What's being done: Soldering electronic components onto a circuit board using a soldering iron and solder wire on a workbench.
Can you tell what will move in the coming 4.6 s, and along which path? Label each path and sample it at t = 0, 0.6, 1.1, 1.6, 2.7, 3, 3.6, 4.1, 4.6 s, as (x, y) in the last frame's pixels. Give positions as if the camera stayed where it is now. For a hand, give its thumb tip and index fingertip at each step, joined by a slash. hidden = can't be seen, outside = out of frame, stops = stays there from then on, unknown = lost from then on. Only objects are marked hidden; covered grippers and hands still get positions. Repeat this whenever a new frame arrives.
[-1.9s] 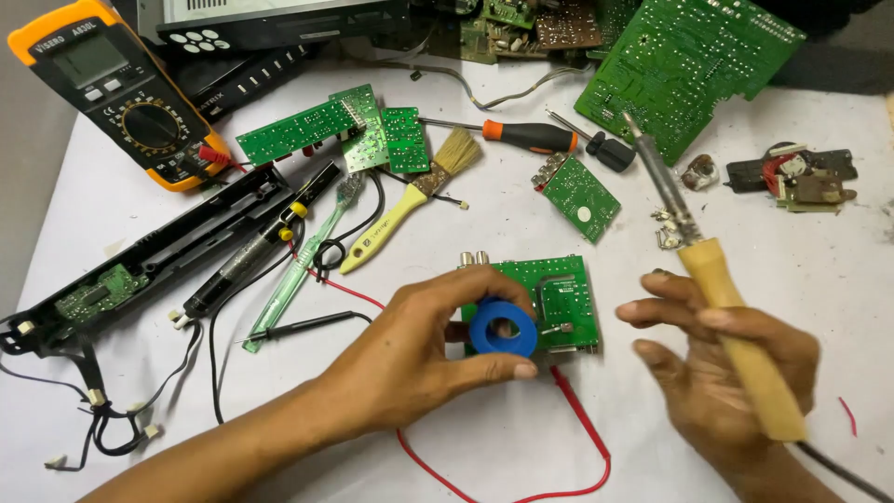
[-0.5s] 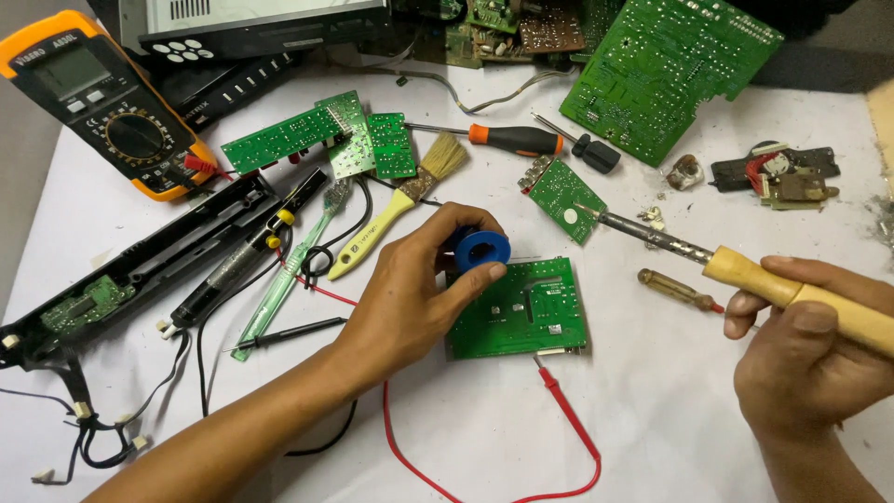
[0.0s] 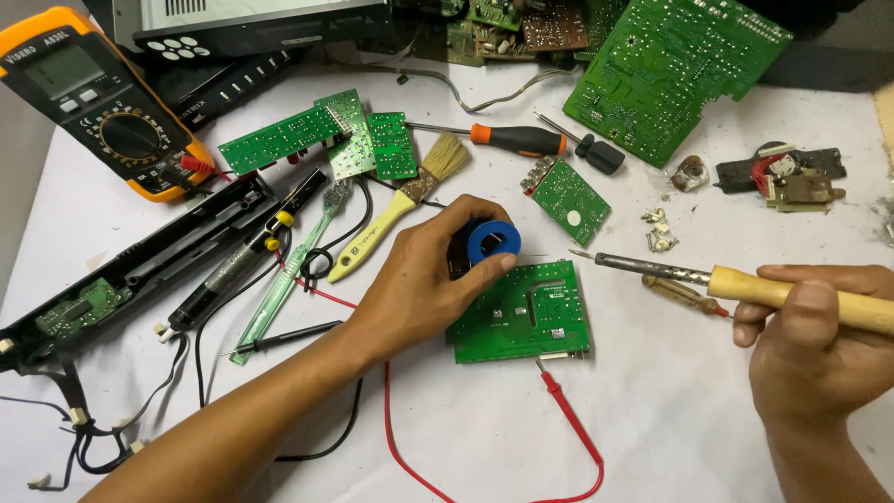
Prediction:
wooden-handled soldering iron: (729, 282) (703, 286) (697, 287) stops
blue solder wire spool: (492, 245) (490, 251) (493, 251) (494, 252) (491, 248) (489, 245) (489, 245) (486, 246) (450, 216)
left hand: (514, 262)/(503, 230) (507, 266)/(503, 235) (511, 267)/(505, 237) (513, 267)/(507, 240) (511, 265)/(505, 234) (510, 261)/(502, 234) (509, 260)/(502, 233) (507, 262)/(501, 235) (472, 226)/(462, 204)
right hand: (813, 276)/(780, 288) (771, 266)/(753, 294) (768, 266)/(745, 291) (759, 265)/(737, 291) (761, 264)/(733, 293) (758, 266)/(740, 296) (767, 268)/(743, 293) stops

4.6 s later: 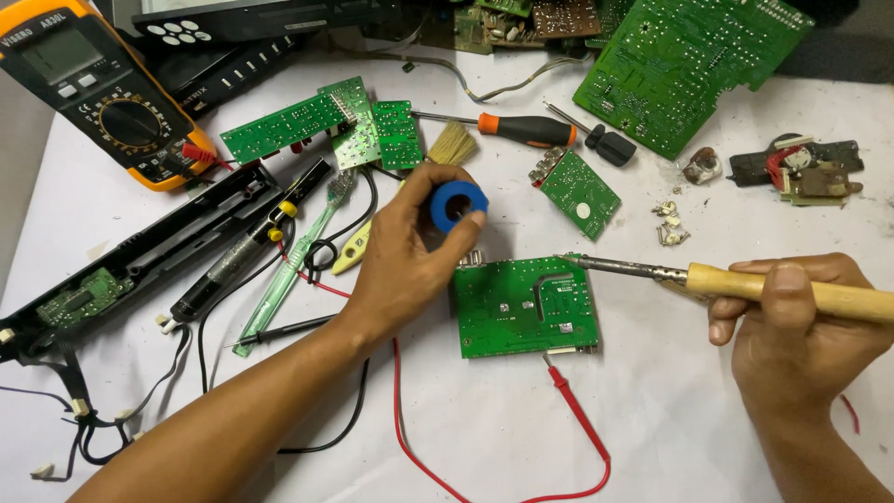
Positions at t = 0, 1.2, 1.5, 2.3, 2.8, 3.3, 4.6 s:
wooden-handled soldering iron: (705, 279) (686, 279) (676, 281) (669, 283) (675, 289) (683, 306) (655, 292)
blue solder wire spool: (457, 207) (392, 249) (395, 266) (381, 283) stops
green circuit board with two silver jacks: (527, 306) (527, 306) (527, 306) (527, 306) (530, 313) (541, 323) (540, 321)
left hand: (480, 217)/(469, 195) (422, 255)/(409, 231) (414, 260)/(415, 254) (425, 291)/(435, 256) (492, 368)/(445, 290) (493, 364)/(457, 312) (500, 381)/(453, 304)
right hand: (780, 259)/(753, 283) (741, 269)/(735, 278) (728, 267)/(727, 281) (722, 272)/(719, 281) (728, 278)/(722, 285) (746, 297)/(732, 305) (701, 267)/(712, 291)

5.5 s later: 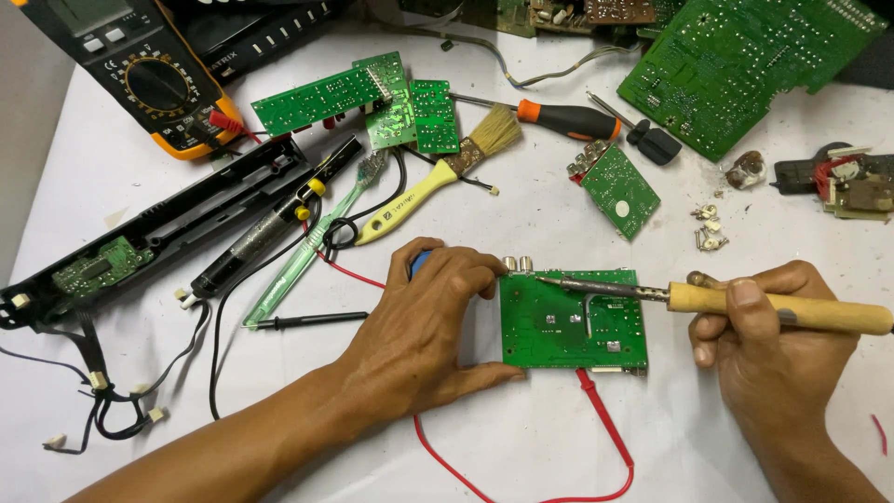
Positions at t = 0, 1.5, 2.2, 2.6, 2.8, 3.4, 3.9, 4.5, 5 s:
wooden-handled soldering iron: (687, 298) (706, 326) (711, 329) (729, 318) (755, 300) (714, 293) (694, 307) (690, 307) (684, 307)
blue solder wire spool: (422, 267) (535, 389) (531, 379) (487, 333) (464, 301) (466, 296) (467, 296) (467, 297) (472, 291)
left hand: (528, 378)/(488, 295) (543, 423)/(519, 364) (538, 404)/(566, 360) (505, 350)/(525, 322) (484, 308)/(495, 287) (494, 311)/(496, 307) (493, 314)/(493, 308) (493, 315)/(492, 312) (500, 311)/(497, 306)
right hand: (740, 273)/(751, 303) (611, 422)/(690, 398) (624, 408)/(693, 398) (714, 381)/(723, 346) (839, 378)/(782, 296) (764, 283)/(760, 297) (738, 291)/(748, 314) (735, 289)/(744, 312) (728, 289)/(738, 310)

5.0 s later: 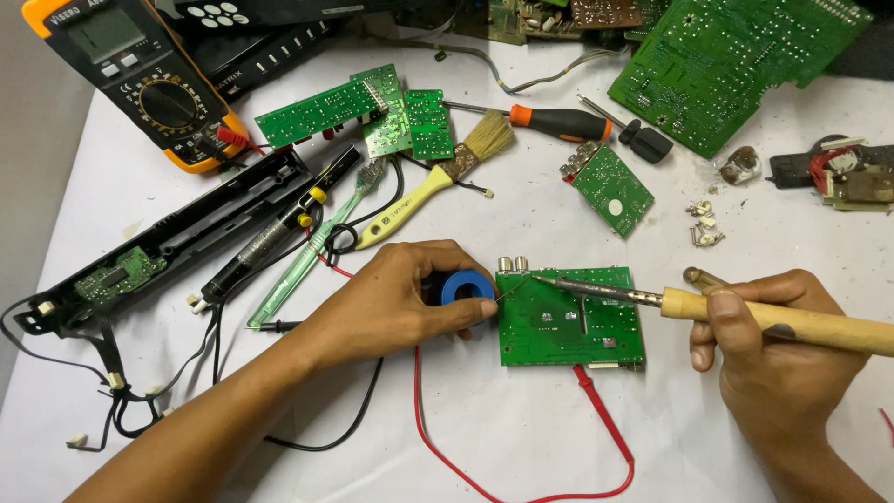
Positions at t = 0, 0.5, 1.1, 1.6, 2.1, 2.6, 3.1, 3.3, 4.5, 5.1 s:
wooden-handled soldering iron: (680, 305) (678, 301) (678, 302) (678, 302) (677, 302) (678, 301) (677, 302) (678, 303) (703, 299) (690, 300)
right hand: (722, 285)/(734, 306) (717, 284)/(730, 301) (716, 282)/(731, 302) (718, 284)/(730, 304) (718, 284)/(732, 303) (719, 282)/(732, 305) (718, 282)/(732, 305) (718, 283)/(730, 304) (750, 275)/(756, 299) (739, 284)/(744, 299)

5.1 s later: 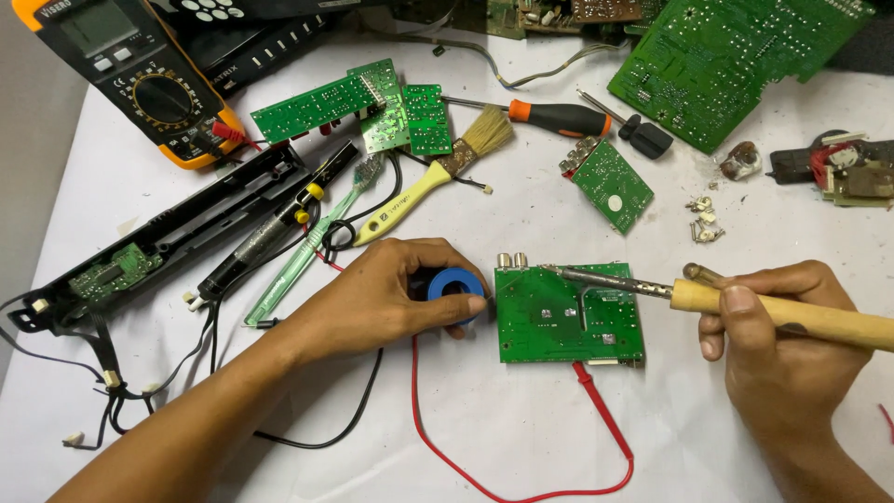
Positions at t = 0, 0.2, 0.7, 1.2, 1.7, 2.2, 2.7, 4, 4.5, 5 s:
wooden-handled soldering iron: (690, 296) (678, 299) (669, 297) (670, 298) (669, 297) (672, 297) (654, 301) (646, 301) (655, 299) (645, 306)
blue solder wire spool: (454, 291) (452, 288) (455, 287) (456, 288) (458, 287) (451, 288) (441, 289) (442, 288) (431, 288) (432, 291)
left hand: (482, 307)/(486, 301) (478, 301)/(481, 301) (485, 301)/(484, 299) (485, 299)/(485, 298) (485, 301)/(487, 298) (481, 301)/(482, 298) (469, 301)/(472, 299) (470, 298)/(473, 298) (459, 298)/(464, 295) (458, 301)/(464, 298)
right hand: (738, 280)/(744, 296) (719, 287)/(731, 299) (711, 284)/(722, 296) (709, 283)/(722, 297) (708, 282)/(717, 297) (713, 283)/(720, 295) (690, 295)/(700, 297) (682, 294)/(688, 294) (694, 291)/(698, 291) (681, 302)/(687, 302)

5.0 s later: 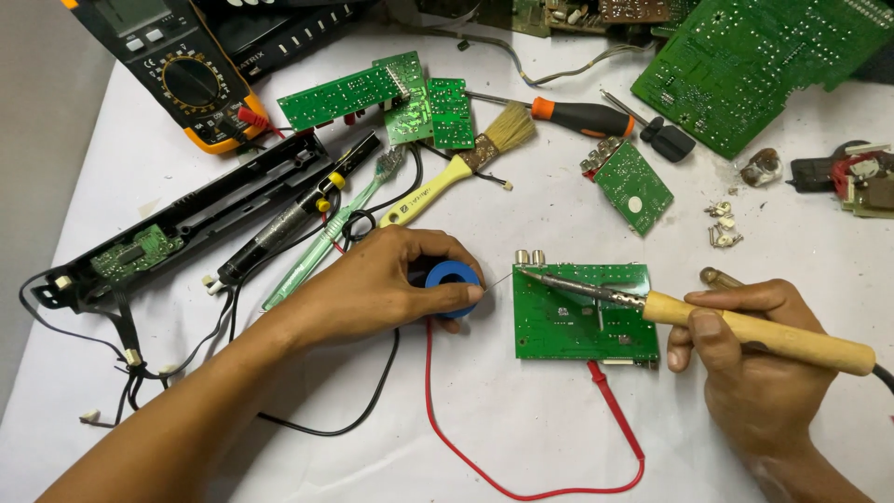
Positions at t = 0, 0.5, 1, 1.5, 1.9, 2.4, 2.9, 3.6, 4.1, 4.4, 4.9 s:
wooden-handled soldering iron: (664, 309) (708, 304) (694, 318) (676, 319) (673, 318) (673, 318) (676, 318) (711, 309) (704, 329) (691, 336) (680, 341)
blue solder wire spool: (453, 285) (448, 287) (451, 296) (450, 299) (450, 298) (450, 298) (448, 299) (442, 302) (451, 324) stops
left hand: (479, 296)/(484, 293) (479, 312)/(481, 298) (480, 330)/(486, 308) (479, 333)/(483, 309) (478, 333)/(482, 306) (479, 333)/(483, 309) (477, 333)/(481, 307) (470, 335)/(482, 312) (471, 363)/(482, 347) (475, 361)/(488, 341) (473, 362)/(478, 346)
right hand: (701, 306)/(706, 306) (766, 306)/(765, 303) (742, 305)/(747, 317) (715, 304)/(721, 314) (712, 305)/(720, 314) (714, 305)/(720, 315) (718, 302)/(722, 313) (769, 305)/(768, 314) (755, 316)/(765, 324) (738, 319)/(747, 331) (723, 322)/(733, 332)

